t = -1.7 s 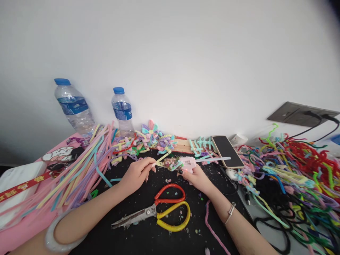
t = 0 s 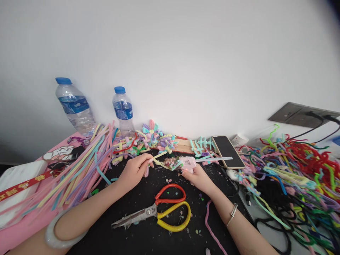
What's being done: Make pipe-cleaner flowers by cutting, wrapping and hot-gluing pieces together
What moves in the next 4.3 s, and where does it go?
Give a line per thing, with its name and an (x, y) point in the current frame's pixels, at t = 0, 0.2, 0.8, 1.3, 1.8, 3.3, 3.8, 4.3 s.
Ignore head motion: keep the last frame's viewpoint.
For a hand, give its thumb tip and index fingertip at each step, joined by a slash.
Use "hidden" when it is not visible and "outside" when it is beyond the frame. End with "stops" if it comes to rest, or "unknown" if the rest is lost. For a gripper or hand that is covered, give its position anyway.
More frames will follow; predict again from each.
pink hot glue gun: (185, 164) (185, 164) (189, 156) (182, 157) (183, 162) stops
folded pale yellow pipe cleaner: (156, 159) (155, 158) (150, 151) (160, 162) (163, 167) (166, 176) stops
left hand: (150, 159)/(153, 165) (150, 158)/(152, 163) (148, 154)/(149, 159) (155, 163)/(156, 171) (158, 168)/(159, 175) (161, 178)/(165, 173) (161, 178)/(165, 176) (162, 179)/(164, 176)
right hand: (180, 171)/(180, 172) (180, 171)/(180, 171) (192, 162)/(194, 155) (176, 177)/(175, 168) (177, 176)/(178, 184) (178, 176)/(176, 183) stops

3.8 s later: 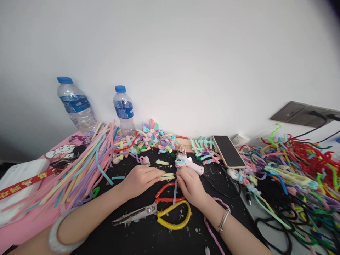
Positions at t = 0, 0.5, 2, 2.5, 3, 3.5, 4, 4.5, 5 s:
folded pale yellow pipe cleaner: (168, 176) (167, 177) (167, 176) (166, 176) (167, 175) (166, 174) (165, 172) (165, 168) (162, 163)
left hand: (162, 177)/(166, 175) (162, 177)/(164, 175) (161, 175)/(162, 176) (161, 175)/(162, 176) (161, 175)/(162, 176) (160, 172)/(161, 174) (159, 170)/(160, 174) (158, 168)/(159, 171) (154, 164)/(155, 168)
right hand: (178, 174)/(176, 181) (178, 174)/(176, 181) (177, 174)/(176, 180) (177, 174)/(176, 180) (177, 174)/(175, 180) (177, 174)/(174, 179) (176, 175)/(173, 179) (184, 168)/(180, 160) (190, 169)/(189, 158)

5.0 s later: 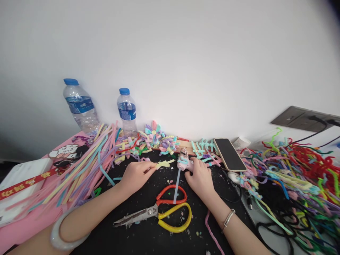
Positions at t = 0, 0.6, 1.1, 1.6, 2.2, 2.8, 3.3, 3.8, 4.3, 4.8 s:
pink hot glue gun: (184, 161) (186, 170) (185, 170) (184, 171) (184, 172) (183, 171) (183, 171) (183, 171) (184, 170) (186, 169)
right hand: (191, 171)/(190, 161) (182, 174)/(187, 178) (182, 174)/(185, 177) (181, 176)/(183, 178) (181, 176)/(184, 179) (180, 175)/(183, 179) (181, 175)/(182, 178) (180, 174)/(182, 178) (181, 173)/(182, 177) (183, 172)/(185, 175)

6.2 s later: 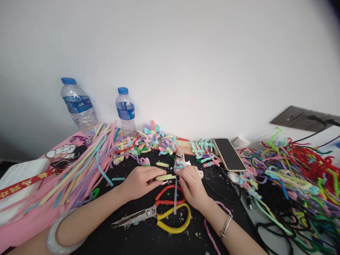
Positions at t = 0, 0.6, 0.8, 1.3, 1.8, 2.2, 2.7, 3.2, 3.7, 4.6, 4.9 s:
folded pale yellow pipe cleaner: (166, 177) (169, 179) (169, 179) (166, 181) (166, 183) (164, 183) (165, 184) (165, 183) (170, 174) (167, 176) (167, 177)
left hand: (162, 181)/(167, 174) (163, 180)/(169, 179) (163, 180)/(168, 179) (162, 177)/(167, 180) (162, 179)/(165, 184) (161, 180)/(163, 185) (161, 180)/(164, 185) (161, 179)/(166, 184) (162, 177)/(165, 174) stops
right hand: (181, 176)/(176, 180) (179, 177)/(174, 182) (179, 178)/(174, 182) (179, 179)/(172, 181) (177, 179)/(171, 182) (177, 179)/(171, 183) (178, 179)/(172, 183) (179, 177)/(173, 180) (184, 172)/(180, 176) (174, 180)/(171, 175) (174, 178)/(171, 178)

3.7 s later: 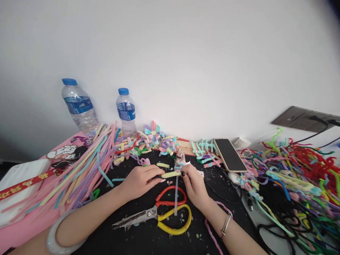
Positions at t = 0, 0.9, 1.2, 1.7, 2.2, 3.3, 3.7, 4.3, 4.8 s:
folded pale yellow pipe cleaner: (170, 174) (168, 177) (167, 177) (168, 177) (168, 177) (167, 177) (167, 177) (160, 158) (161, 156)
left hand: (162, 178)/(165, 174) (161, 176)/(164, 176) (161, 177)/(164, 177) (161, 176)/(162, 177) (162, 176)/(162, 177) (160, 176)/(160, 179) (161, 176)/(161, 179) (152, 163)/(153, 167) (152, 162)/(153, 166)
right hand: (185, 173)/(180, 177) (175, 180)/(171, 176) (175, 179)/(172, 178) (175, 179)/(173, 179) (176, 178)/(175, 178) (176, 177)/(174, 179) (176, 177)/(174, 180) (171, 203)/(168, 201) (191, 175)/(188, 160)

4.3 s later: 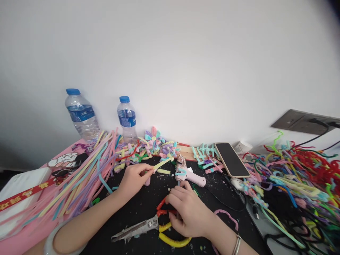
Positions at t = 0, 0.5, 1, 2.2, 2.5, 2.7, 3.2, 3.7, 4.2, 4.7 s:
pink hot glue gun: (184, 172) (183, 172) (191, 166) (194, 166) stops
folded pale yellow pipe cleaner: (161, 164) (161, 162) (161, 162) (157, 161) (157, 159) (157, 159) (157, 159) (161, 165) stops
red and yellow handled scissors: (157, 223) (157, 223) (157, 223) (160, 223) (176, 186) (182, 179) stops
left hand: (153, 170)/(154, 174) (152, 169)/(154, 172) (153, 169)/(154, 172) (152, 166)/(153, 171) (151, 166)/(152, 171) (151, 166)/(151, 172) (149, 166)/(150, 168) (152, 170)/(154, 176) stops
right hand: (173, 213)/(169, 210) (193, 181)/(189, 166) (204, 173)/(196, 162) (183, 225)/(176, 217) (187, 197)/(185, 193) (184, 186)/(189, 184) (181, 184)/(187, 181) (179, 187)/(185, 185) stops

